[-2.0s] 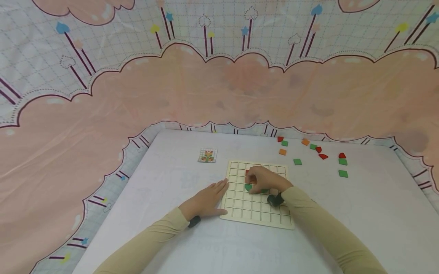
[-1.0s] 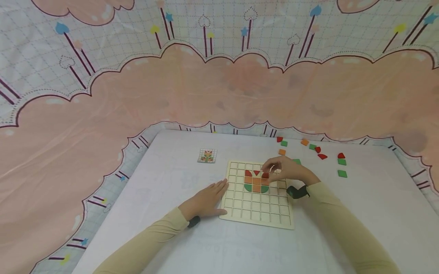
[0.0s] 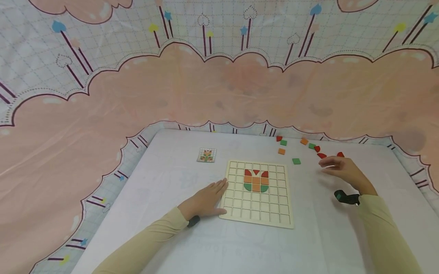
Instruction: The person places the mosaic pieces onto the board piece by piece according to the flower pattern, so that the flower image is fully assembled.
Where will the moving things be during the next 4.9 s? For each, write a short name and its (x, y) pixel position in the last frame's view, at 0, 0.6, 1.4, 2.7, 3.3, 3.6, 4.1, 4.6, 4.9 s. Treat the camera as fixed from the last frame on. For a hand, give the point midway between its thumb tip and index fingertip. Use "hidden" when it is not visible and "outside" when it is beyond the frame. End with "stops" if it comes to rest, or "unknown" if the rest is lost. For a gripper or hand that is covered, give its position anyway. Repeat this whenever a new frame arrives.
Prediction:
orange square tile: (281, 151) (281, 151) (281, 151) (286, 152) (264, 187) (259, 194) (257, 195) stops
right hand: (315, 166) (290, 155) (276, 153) (282, 154) (261, 187) (254, 195) (252, 196) stops

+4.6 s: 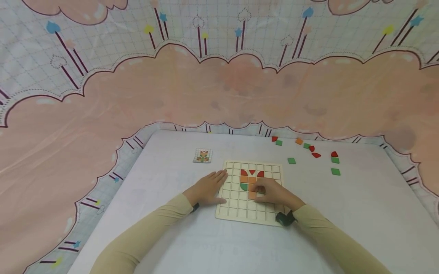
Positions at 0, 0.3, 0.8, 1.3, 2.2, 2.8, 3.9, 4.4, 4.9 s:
red quarter-circle tile: (334, 154) (334, 154) (334, 154) (334, 154) (334, 154) (334, 154) (329, 153) (311, 158) (309, 162)
red quarter-circle tile: (316, 155) (316, 155) (316, 155) (316, 155) (316, 155) (316, 155) (316, 155) (310, 153) (305, 157)
right hand: (248, 196) (248, 197) (247, 197) (256, 189) (291, 155) (289, 159) (323, 154) (307, 156) (304, 163)

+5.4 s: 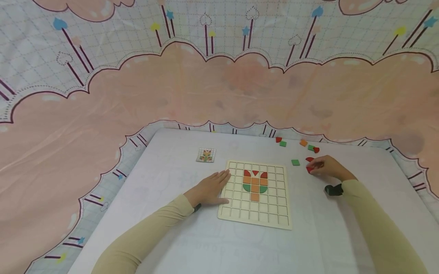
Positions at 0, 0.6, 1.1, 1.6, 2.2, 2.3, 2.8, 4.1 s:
red quarter-circle tile: (310, 169) (310, 170) (310, 170) (309, 170) (308, 170) (308, 171) (292, 174) (264, 197)
right hand: (304, 171) (302, 170) (301, 171) (306, 171) (303, 172) (303, 172) (287, 175) (261, 199)

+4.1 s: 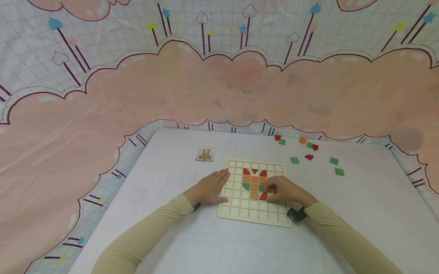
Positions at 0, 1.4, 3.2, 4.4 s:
red quarter-circle tile: (309, 157) (309, 157) (308, 164) (264, 177)
right hand: (260, 197) (305, 157) (303, 165) (258, 178)

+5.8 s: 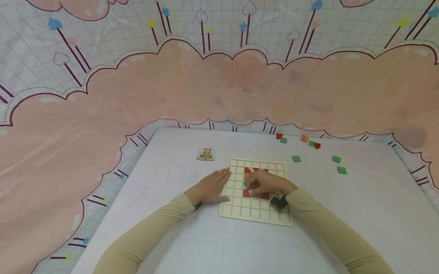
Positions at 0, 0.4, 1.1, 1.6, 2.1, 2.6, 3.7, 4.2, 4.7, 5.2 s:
green square tile: (296, 158) (296, 158) (296, 158) (296, 158) (296, 158) (296, 158) (296, 160) (296, 161) (277, 180) (275, 195)
right hand: (243, 194) (243, 193) (270, 172) (297, 160) (315, 157) (308, 160) (291, 160) (291, 162) (274, 181) (271, 195)

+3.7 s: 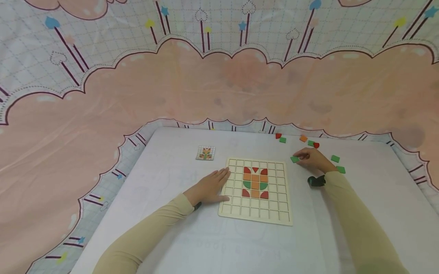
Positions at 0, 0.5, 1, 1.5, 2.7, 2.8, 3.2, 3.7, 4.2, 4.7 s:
green square tile: (295, 159) (295, 160) (277, 179) (275, 194) stops
right hand: (290, 160) (291, 162) (273, 181) (271, 195) (271, 196) (271, 196) (275, 191) (310, 166) (337, 163) (337, 165)

